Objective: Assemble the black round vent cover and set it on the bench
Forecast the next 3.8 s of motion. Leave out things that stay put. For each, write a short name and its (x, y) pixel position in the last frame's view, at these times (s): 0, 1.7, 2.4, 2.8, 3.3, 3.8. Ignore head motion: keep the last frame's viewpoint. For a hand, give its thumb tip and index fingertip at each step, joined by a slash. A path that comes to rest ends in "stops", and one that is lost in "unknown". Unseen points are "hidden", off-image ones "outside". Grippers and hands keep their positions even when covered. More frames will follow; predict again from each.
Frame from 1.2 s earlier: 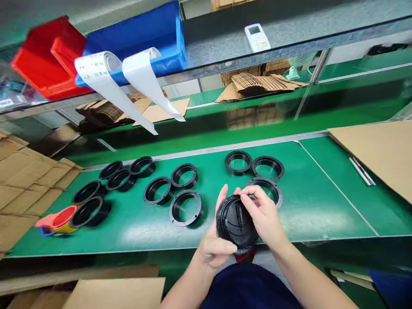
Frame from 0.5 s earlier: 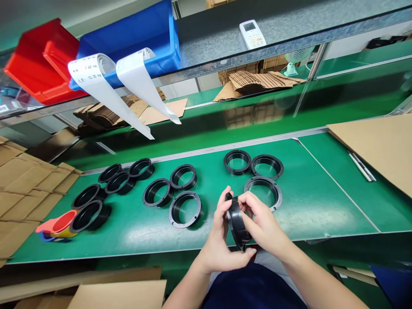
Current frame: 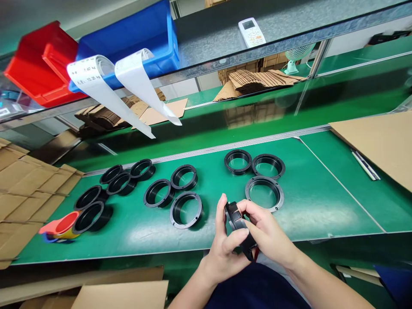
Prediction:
black round vent cover: (239, 229) (246, 228) (228, 221) (229, 219) (229, 218) (231, 223)
right hand: (237, 219)/(237, 223) (246, 217)/(246, 221) (255, 204)/(248, 206) (254, 204)/(247, 206) (253, 205)/(247, 207) (244, 218)/(245, 222)

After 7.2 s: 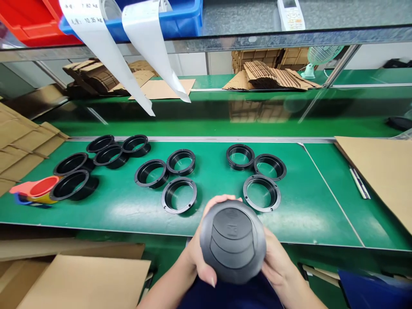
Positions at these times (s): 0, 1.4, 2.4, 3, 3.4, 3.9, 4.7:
black round vent cover: (232, 241) (229, 226) (229, 219) (229, 216) (229, 216) (225, 211) (271, 160)
left hand: (208, 305)/(224, 201) (218, 251)/(219, 194) (213, 239)/(217, 189) (214, 231)/(221, 187) (214, 235)/(219, 188) (203, 226)/(221, 188) (260, 225)/(262, 207)

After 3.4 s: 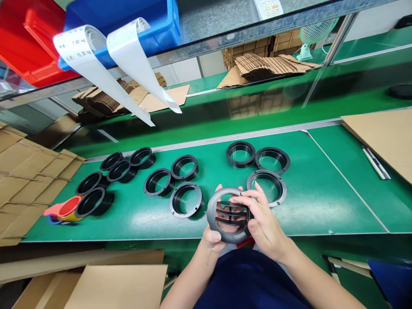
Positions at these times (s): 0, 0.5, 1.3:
black round vent cover: (231, 215) (229, 211) (271, 153)
left hand: (218, 236)/(221, 188) (206, 227)/(224, 188) (266, 220)/(266, 202)
right hand: (250, 224)/(234, 201) (244, 241)/(232, 205) (263, 162)/(271, 140)

